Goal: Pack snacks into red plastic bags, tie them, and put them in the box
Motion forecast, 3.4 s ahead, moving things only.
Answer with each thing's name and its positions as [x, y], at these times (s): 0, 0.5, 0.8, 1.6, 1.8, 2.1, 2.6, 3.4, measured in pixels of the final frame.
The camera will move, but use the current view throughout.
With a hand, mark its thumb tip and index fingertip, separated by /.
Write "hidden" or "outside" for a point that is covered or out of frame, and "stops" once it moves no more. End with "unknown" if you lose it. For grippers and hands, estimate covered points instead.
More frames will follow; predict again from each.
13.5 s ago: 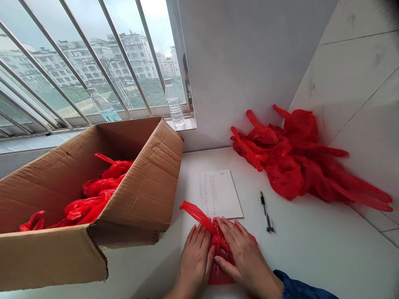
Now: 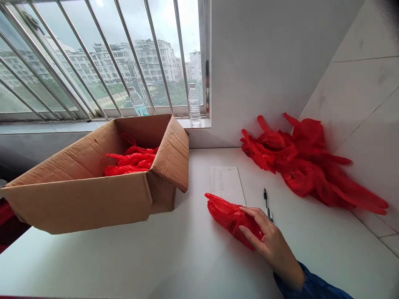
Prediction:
red plastic snack bag: [234, 220] [234, 222] [237, 221] [227, 216] [224, 214] [221, 212] [225, 209] [232, 214]
right hand: [245, 226]/[240, 211] [246, 229]/[241, 214] [249, 228]/[244, 213] [246, 210]/[238, 207] [236, 212]/[235, 204] [243, 215]/[243, 220] [249, 213]/[249, 213] [259, 215]/[258, 221]

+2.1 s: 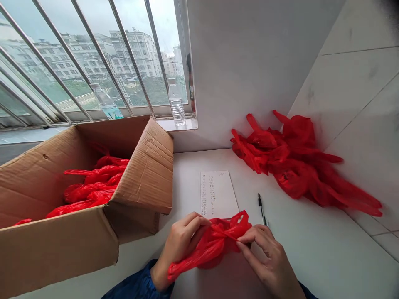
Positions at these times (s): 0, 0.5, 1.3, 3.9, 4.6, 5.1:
red plastic snack bag: [213, 241] [218, 240] [227, 244] [240, 273] [241, 275] [243, 288]
left hand: [205, 224]/[209, 229] [206, 226]/[216, 219] [201, 222]/[205, 218] outside/[230, 284] outside/[215, 255] [210, 215]/[215, 204]
right hand: [241, 242]/[241, 250] [247, 241]/[247, 241] [259, 241]/[258, 248] [257, 257]/[247, 236] outside [280, 231]/[273, 237]

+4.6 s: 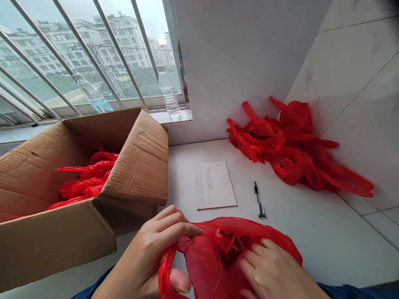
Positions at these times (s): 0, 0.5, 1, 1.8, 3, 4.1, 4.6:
red plastic snack bag: [232, 257] [228, 270] [230, 253] [228, 251] [223, 248] [215, 237] [214, 238]
left hand: outside/[206, 241] [196, 203]/[202, 192] [219, 238]/[207, 183] [212, 199]/[227, 201] [177, 212]/[180, 203] [211, 233]/[219, 215] [211, 233]/[219, 220]
right hand: [234, 285]/[251, 277] [267, 215]/[261, 221] [231, 231]/[257, 171] [234, 209]/[229, 214] [291, 258]/[288, 260] [229, 241]/[214, 216] [227, 241]/[213, 217]

